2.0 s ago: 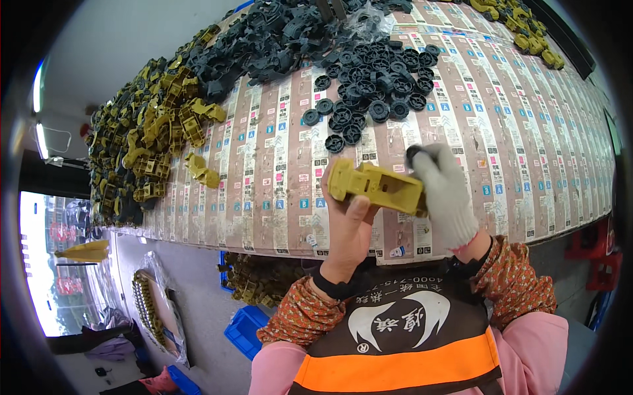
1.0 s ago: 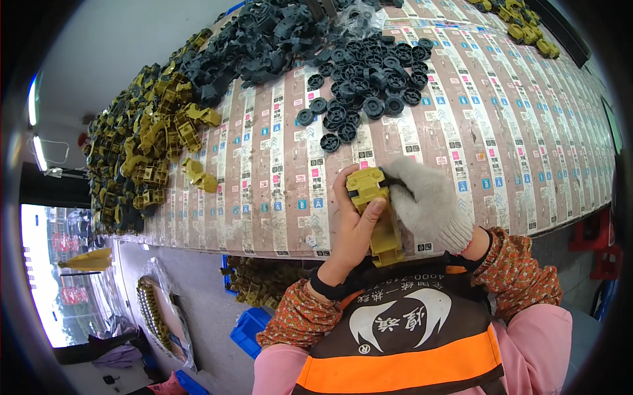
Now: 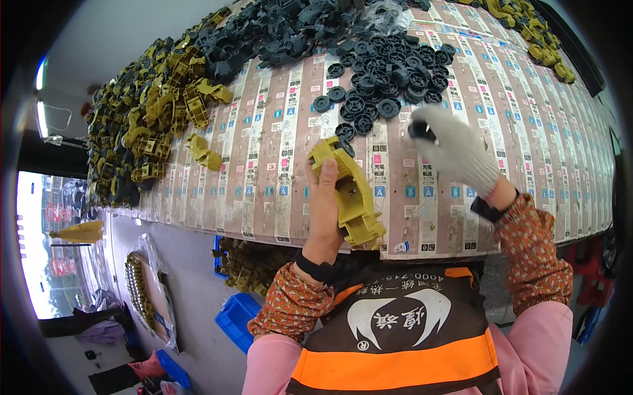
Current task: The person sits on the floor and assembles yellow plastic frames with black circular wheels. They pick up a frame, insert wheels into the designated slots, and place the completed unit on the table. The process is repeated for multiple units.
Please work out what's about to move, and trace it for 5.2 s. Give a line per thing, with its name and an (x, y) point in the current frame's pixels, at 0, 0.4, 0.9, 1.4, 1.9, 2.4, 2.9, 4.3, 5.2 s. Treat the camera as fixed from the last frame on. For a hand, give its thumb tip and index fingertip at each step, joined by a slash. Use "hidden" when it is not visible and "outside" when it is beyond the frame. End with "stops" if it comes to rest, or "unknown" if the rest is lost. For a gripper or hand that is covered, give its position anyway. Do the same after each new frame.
yellow plastic toy car frame: (348, 194) (353, 186) (357, 190) (390, 161) (516, 64) (530, 65) stops
yellow plastic toy car frame: (203, 152) (203, 152) (203, 152) (203, 152) (209, 150) (220, 155) (342, 173) (375, 190) (359, 182)
black plastic wheel: (419, 129) (392, 204) (395, 204) hidden hidden hidden hidden hidden hidden
black plastic wheel: hidden hidden hidden hidden hidden (433, 94) (437, 118) (386, 158) (354, 143)
black plastic wheel: hidden hidden hidden hidden hidden hidden hidden (453, 97) (401, 197)
left hand: (331, 160)/(331, 152) (329, 156)/(337, 145) (354, 167)/(314, 137) (402, 151)/(350, 118) (205, 139)/(176, 146) (213, 152)/(220, 144) (331, 154)/(343, 148) (380, 174)/(370, 159) (365, 167)/(346, 152)
right hand: (419, 140)/(416, 124) (402, 210)/(388, 194) (407, 215)/(395, 192) (404, 217)/(405, 169) (515, 76)/(521, 78) (438, 99)/(438, 88) (439, 122)/(435, 110) (461, 90)/(460, 80) (408, 208)/(398, 186)

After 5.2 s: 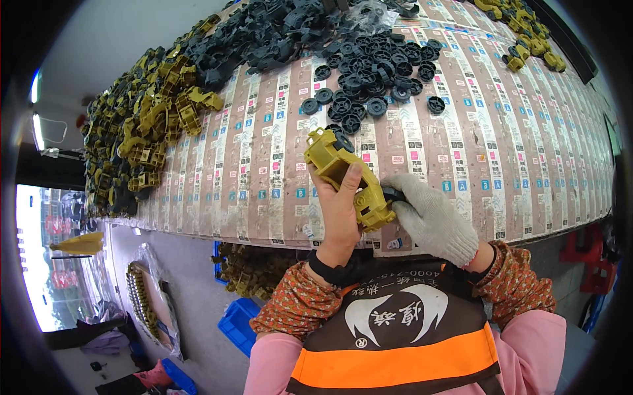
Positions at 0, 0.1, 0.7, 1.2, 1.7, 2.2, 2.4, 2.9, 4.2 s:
yellow plastic toy car frame: (349, 181) (348, 180) (374, 179) (404, 170) (350, 185) (374, 198) (374, 199) (376, 198) (352, 180)
black plastic wheel: (435, 105) (435, 105) (435, 105) (435, 105) (437, 104) (395, 148) (393, 156) hidden hidden
black plastic wheel: hidden hidden hidden hidden hidden (376, 106) (376, 106) (376, 106) (383, 197)
left hand: (354, 166)/(336, 153) (358, 168)/(332, 152) (393, 187)/(347, 148) (348, 185)/(341, 139) (344, 162)/(346, 151) (376, 175)/(359, 148) (384, 181)/(353, 145) (387, 196)/(360, 149) (353, 162)/(303, 132)
right hand: (400, 204)/(388, 183) (401, 208)/(390, 185) (409, 219)/(398, 193) (429, 170)/(428, 164) (438, 103)/(444, 99) (399, 156)/(394, 141) (398, 166)/(392, 147) (397, 177)/(393, 163) (394, 215)/(385, 187)

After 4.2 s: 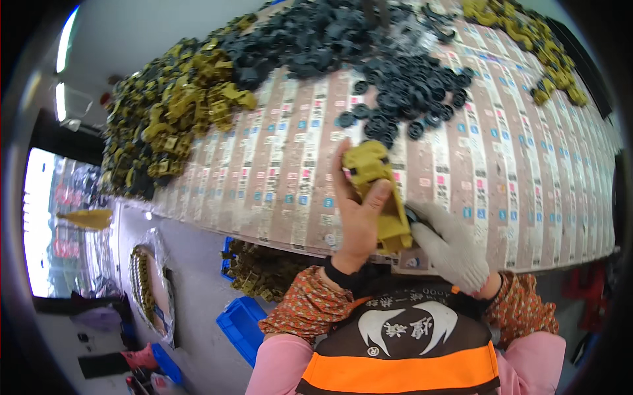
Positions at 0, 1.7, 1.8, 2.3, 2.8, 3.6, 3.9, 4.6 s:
yellow plastic toy car frame: (380, 196) hidden hidden hidden (524, 79) stops
yellow plastic toy car frame: hidden (174, 142) (178, 141) (205, 110) (279, 123) (356, 183) (392, 223) (361, 220)
yellow plastic toy car frame: hidden hidden hidden (224, 105) (297, 123) (280, 126) stops
black plastic wheel: hidden hidden hidden hidden (417, 129) (417, 129) (418, 130) (381, 219)
left hand: (389, 180)/(344, 143) (183, 137)/(166, 150) (186, 135)/(166, 152) (217, 115)/(193, 112) (290, 131)/(269, 110) (331, 200)/(337, 163) (370, 224)/(402, 222) (361, 219)/(344, 202)
right hand: (417, 234)/(412, 206) (526, 122)/(530, 101) (530, 128)/(534, 107) (513, 146)/(515, 127) (513, 163)/(516, 146) (463, 148)/(460, 137) (422, 126)/(429, 126) (390, 225)/(388, 213)

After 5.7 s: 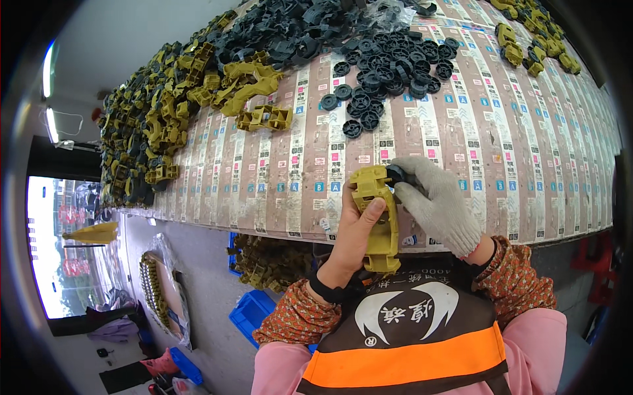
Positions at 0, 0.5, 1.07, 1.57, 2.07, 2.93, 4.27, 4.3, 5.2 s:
yellow plastic toy car frame: (378, 217) (376, 215) (326, 205) (319, 197) (328, 198) (357, 223) (352, 208) (352, 208) (337, 207)
black plastic wheel: (396, 174) (363, 168) (330, 163) (320, 153) (335, 155) hidden hidden hidden hidden
black plastic wheel: hidden hidden (370, 119) (371, 195) (380, 207) hidden hidden hidden hidden
black plastic wheel: hidden hidden hidden hidden hidden hidden (380, 168) (380, 170) (346, 169)
left hand: (381, 198)/(368, 176) (394, 212)/(372, 178) (328, 182)/(328, 168) (326, 174)/(320, 164) (352, 187)/(312, 164) (380, 209)/(355, 155) (371, 193)/(350, 168) (372, 194)/(348, 167) (364, 211)/(330, 172)
right hand: (402, 187)/(397, 166) (404, 201)/(396, 180) (376, 120)/(379, 114) (377, 204)/(366, 186) (391, 220)/(376, 197) (396, 209)/(379, 173) (384, 178)/(376, 160) (385, 180)/(377, 161) (368, 188)/(366, 177)

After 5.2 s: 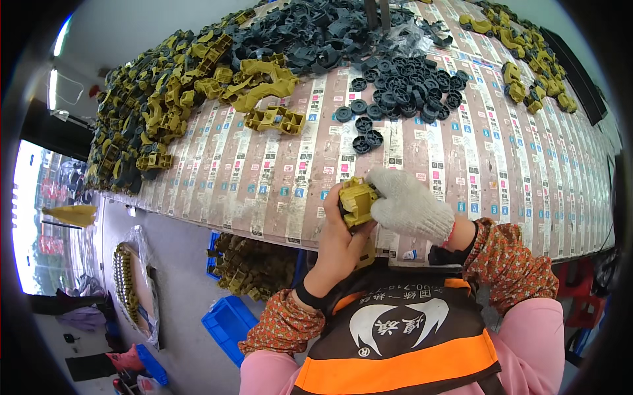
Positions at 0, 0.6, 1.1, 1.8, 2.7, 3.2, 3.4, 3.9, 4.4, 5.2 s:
yellow plastic toy car frame: (359, 212) (333, 211) (340, 207) (346, 201) (407, 170) (537, 112) (530, 121) stops
yellow plastic toy car frame: (275, 119) (275, 119) (275, 119) (275, 119) (275, 119) (279, 118) (275, 125) (267, 173) (332, 218) (358, 213)
black plastic wheel: (356, 180) (335, 178) (340, 174) (342, 162) hidden hidden hidden hidden hidden hidden
black plastic wheel: hidden (386, 143) (408, 151) (385, 216) hidden hidden hidden hidden hidden hidden
black plastic wheel: hidden (312, 145) (312, 145) (312, 145) (312, 145) (312, 145) (312, 145) (313, 145) (348, 166) (362, 149)
black plastic wheel: (361, 144) (361, 144) (361, 144) (361, 144) (361, 144) (361, 144) (361, 144) (364, 154) (368, 163) (373, 173)
left hand: (368, 223)/(340, 181) (331, 189)/(319, 178) (335, 184)/(328, 176) (337, 180)/(328, 168) (425, 182)/(369, 134) (273, 132)/(282, 106) (277, 136)/(280, 109) (254, 158)/(267, 148) (329, 196)/(331, 188) (368, 202)/(348, 179)
right hand: (376, 201)/(373, 190) (390, 147)/(385, 138) (412, 153)/(406, 140) (398, 222)/(383, 205) (411, 227)/(415, 186) (535, 119)/(544, 115) (475, 113)/(476, 100) (324, 148)/(323, 141) (352, 167)/(351, 150) (376, 183)/(369, 170)

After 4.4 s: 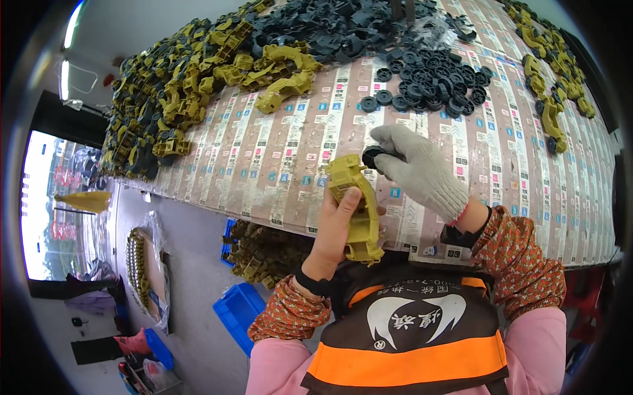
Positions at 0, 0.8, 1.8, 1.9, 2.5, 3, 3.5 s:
yellow plastic toy car frame: (356, 209) (382, 206) (343, 197) (342, 194) (361, 187) (391, 191) (434, 172)
black plastic wheel: (374, 157) (388, 140) (389, 143) (390, 162) (397, 198) hidden hidden
black plastic wheel: (394, 155) (398, 165) (335, 155) (329, 153) (349, 145) hidden hidden
left hand: (354, 187)/(355, 179) (392, 195)/(372, 170) (336, 175)/(345, 176) (332, 172)/(343, 174) (359, 171)/(348, 159) (406, 188)/(385, 159) (391, 185)/(394, 150)
right hand: (377, 158)/(377, 141) (402, 176)/(394, 162) (389, 148)/(391, 137) (393, 167)/(393, 155) (405, 207)/(400, 194) (436, 192)/(427, 177) (458, 187)/(459, 177)

